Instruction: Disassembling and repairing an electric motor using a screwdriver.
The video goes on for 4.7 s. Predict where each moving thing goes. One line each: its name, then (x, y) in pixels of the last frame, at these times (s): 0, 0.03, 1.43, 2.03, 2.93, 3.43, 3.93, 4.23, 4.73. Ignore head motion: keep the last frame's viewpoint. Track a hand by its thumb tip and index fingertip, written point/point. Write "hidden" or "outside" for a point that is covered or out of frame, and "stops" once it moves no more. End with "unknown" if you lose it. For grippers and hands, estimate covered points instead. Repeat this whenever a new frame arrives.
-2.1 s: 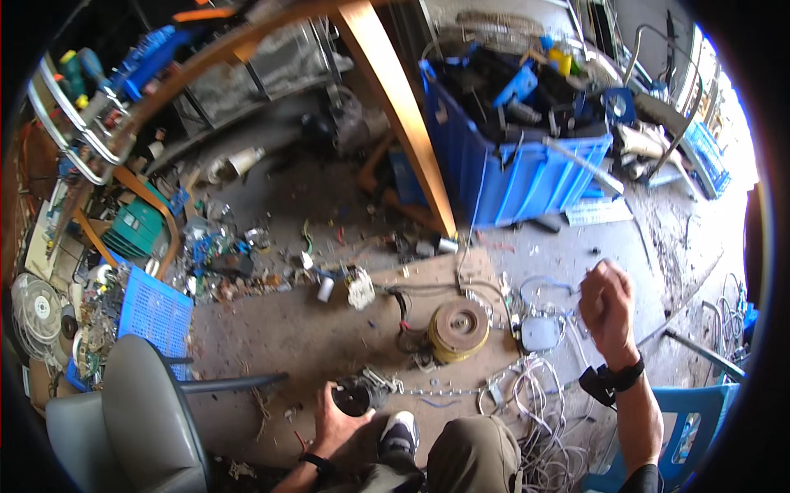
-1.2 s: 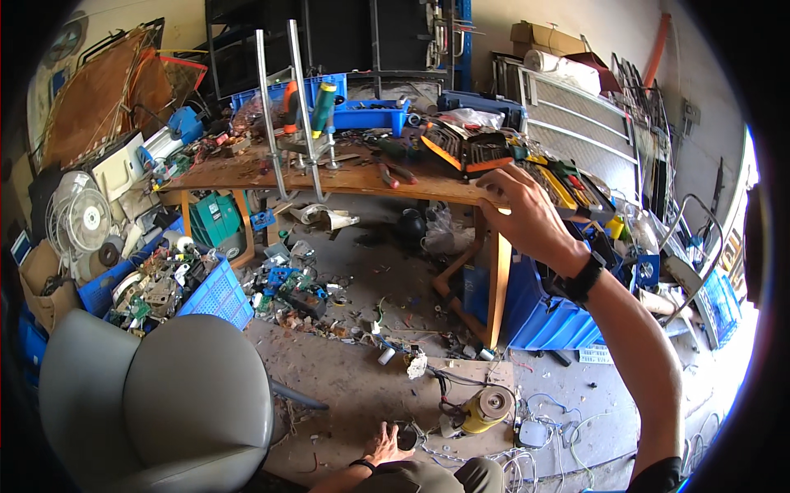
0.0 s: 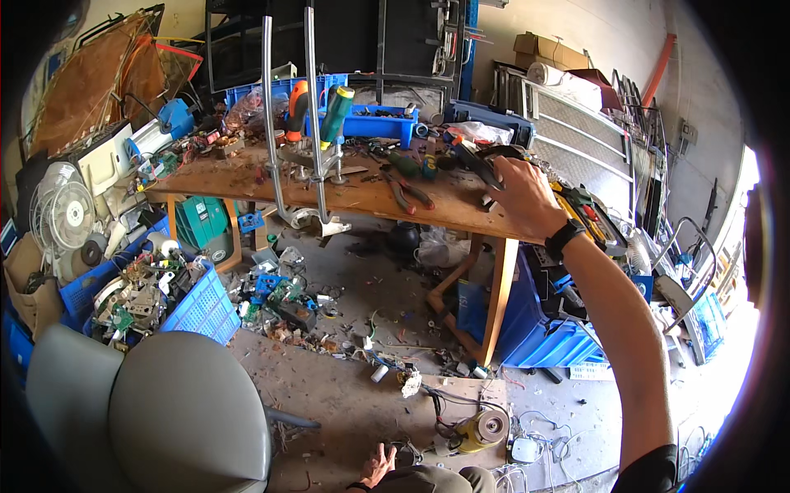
green-handled screwdriver: (402, 164) (402, 164) (488, 210) (560, 452) (450, 480) (454, 469) (454, 464) (451, 467) (449, 470)
orange and black tool case: (479, 163) (477, 162) (500, 170) hidden hidden hidden hidden hidden hidden
left hand: (395, 461)/(396, 444) (396, 459)/(397, 442) (403, 451)/(388, 428) (401, 464)/(387, 431) (381, 486)/(390, 447) (381, 472)/(408, 440) (404, 461)/(409, 430) (395, 472)/(409, 444) unknown
right hand: (489, 191)/(501, 178) (489, 192)/(501, 179) (537, 210)/(521, 206) (573, 467)/(562, 452) (457, 487)/(454, 478) (460, 475)/(458, 469) (459, 469)/(458, 467) (459, 471)/(457, 468) (457, 473)/(454, 473)

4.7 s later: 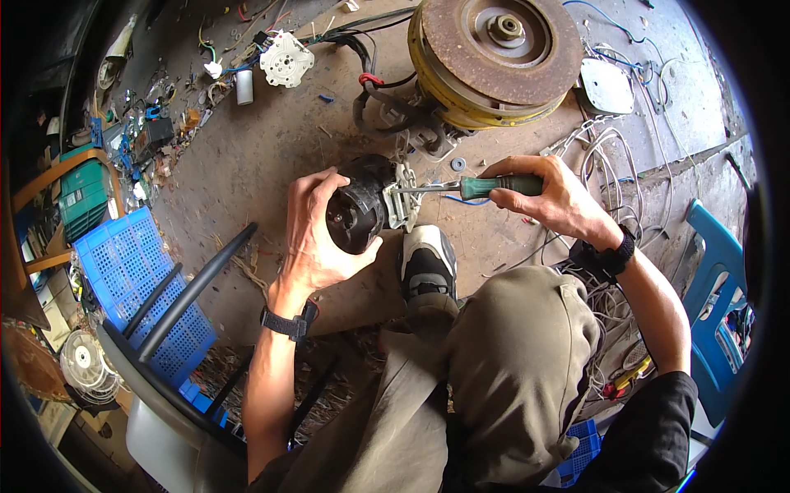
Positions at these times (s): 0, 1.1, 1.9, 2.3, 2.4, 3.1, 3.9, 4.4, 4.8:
green-handled screwdriver: (474, 187) (472, 180) (467, 183) (472, 179) (470, 175) (473, 179) (465, 184) (476, 162) (475, 167)
right hand: (493, 197)/(490, 183) (481, 194)/(484, 188) (485, 201)/(480, 177) (492, 178)/(496, 184) (490, 185)/(485, 167) (495, 200)/(478, 170) (489, 180)/(483, 197) (501, 158)/(497, 163) (510, 157)/(504, 153)

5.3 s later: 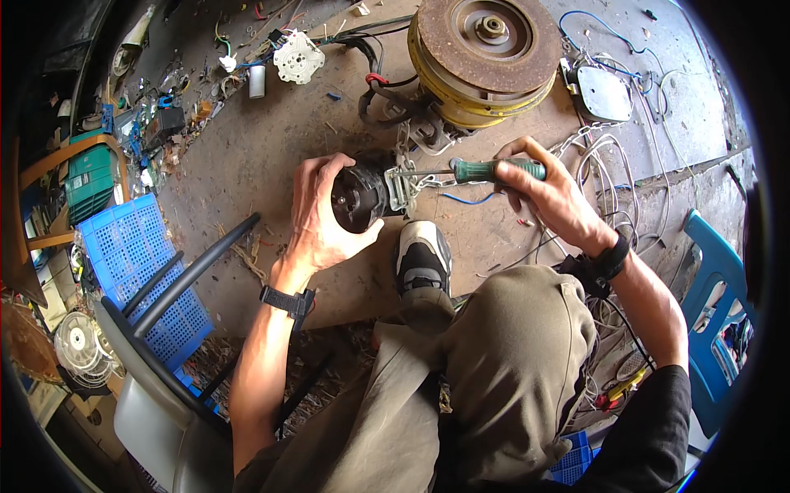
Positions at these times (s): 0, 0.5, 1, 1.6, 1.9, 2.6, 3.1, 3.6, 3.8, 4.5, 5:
green-handled screwdriver: (472, 171) (472, 176) (472, 168) (477, 177) (472, 167) (476, 169) (476, 174) (476, 187) (476, 185) (471, 178) (472, 179)
right hand: (501, 167)/(503, 169) (502, 175)/(491, 169) (505, 148)/(493, 155) (505, 158)/(504, 187) (496, 187)/(487, 148) (507, 150)/(504, 162) (508, 157)/(497, 189) (504, 157)/(477, 188) (495, 196)/(480, 175) (494, 195)/(488, 170) (491, 195)/(488, 180)

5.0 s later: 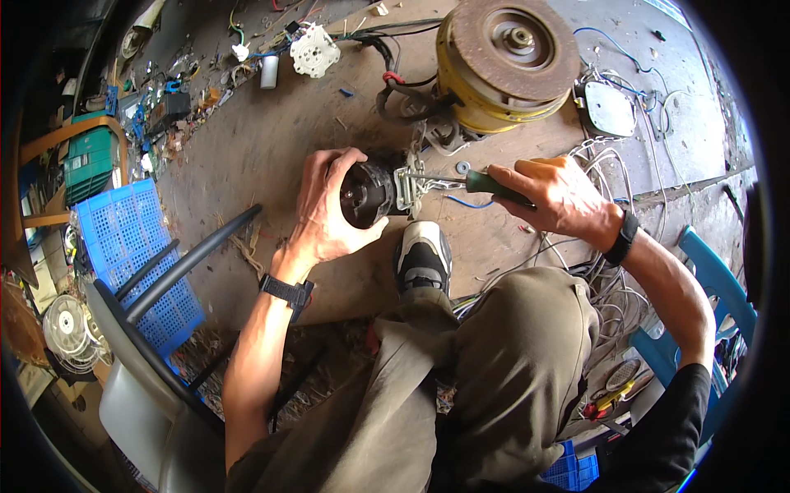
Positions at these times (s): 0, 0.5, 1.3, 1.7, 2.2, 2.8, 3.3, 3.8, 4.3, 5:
green-handled screwdriver: (478, 182) (479, 172) (484, 177) (487, 175) (488, 180) (483, 201) (480, 205) (475, 214) (471, 223) (472, 212)
right hand: (496, 199)/(493, 185) (505, 195)/(495, 160) (503, 185)/(499, 165) (510, 184)/(505, 163) (513, 178)/(513, 176) (507, 197)/(506, 197) (511, 190)/(504, 208) (489, 203)/(485, 235) (484, 225)/(490, 230) (465, 214)/(517, 234)

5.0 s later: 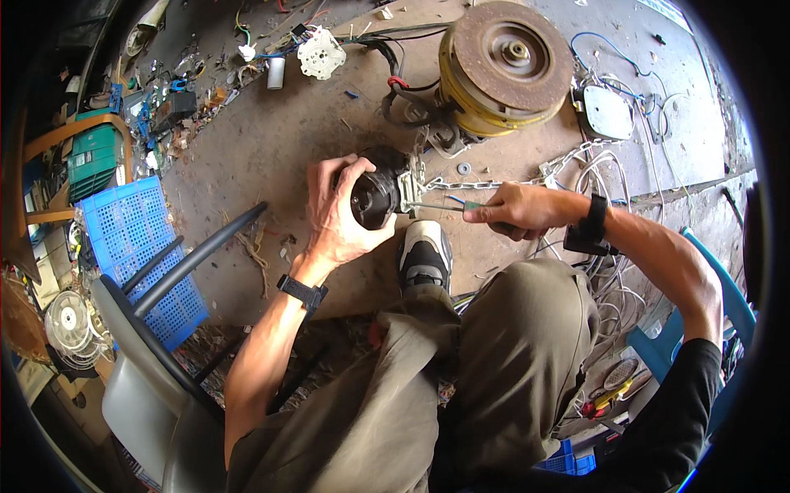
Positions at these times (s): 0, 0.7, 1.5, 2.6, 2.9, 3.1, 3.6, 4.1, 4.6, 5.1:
green-handled screwdriver: (473, 211) (479, 202) (477, 196) (483, 193) (477, 190) (476, 187) (477, 199) (481, 195) (473, 189) (480, 187)
left hand: (386, 212)/(372, 162) (384, 200)/(370, 147) (383, 200)/(372, 145) (385, 198)/(370, 143) (382, 200)/(368, 146) (383, 199)/(368, 143) (382, 201)/(370, 146) (381, 199)/(366, 143) (379, 201)/(363, 147) (391, 200)/(373, 146)
right hand: (466, 213)/(515, 233) (490, 190)/(485, 222) (488, 209)/(483, 196) (506, 168)/(496, 198) (496, 208)/(503, 184) (496, 177)/(491, 189) (498, 217)/(492, 190) (510, 169)/(498, 195) (491, 191)/(496, 193) (499, 207)/(497, 178)

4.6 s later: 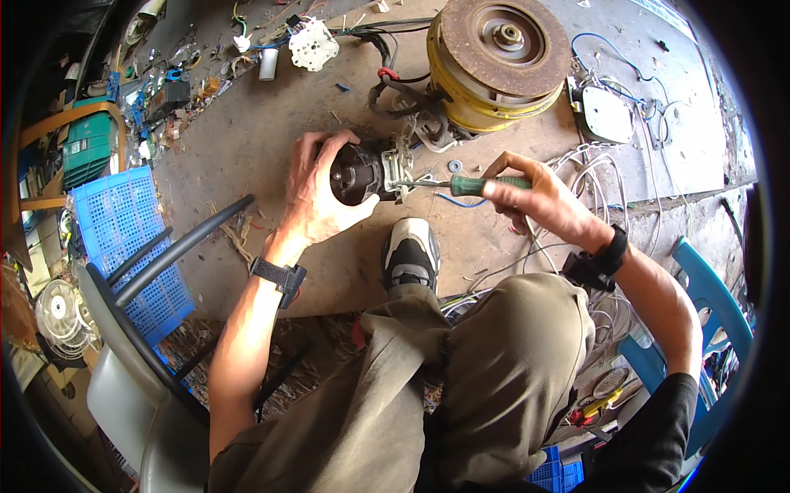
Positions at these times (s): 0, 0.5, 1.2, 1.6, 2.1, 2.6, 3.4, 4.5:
green-handled screwdriver: (467, 186) (474, 184) (483, 177) (482, 180) (483, 187) (476, 185) (477, 179) (474, 186)
left hand: (368, 195)/(354, 138) (381, 195)/(364, 137) (384, 192)/(369, 135) (384, 190)/(368, 134) (383, 192)/(364, 133) (378, 192)/(362, 133) stops
right hand: (485, 189)/(490, 191) (493, 206)/(493, 176) (509, 180)/(511, 172) (508, 194)/(504, 170) (505, 213)/(504, 180) (503, 206)/(501, 182) (503, 185)/(513, 157) (499, 185)/(502, 204)

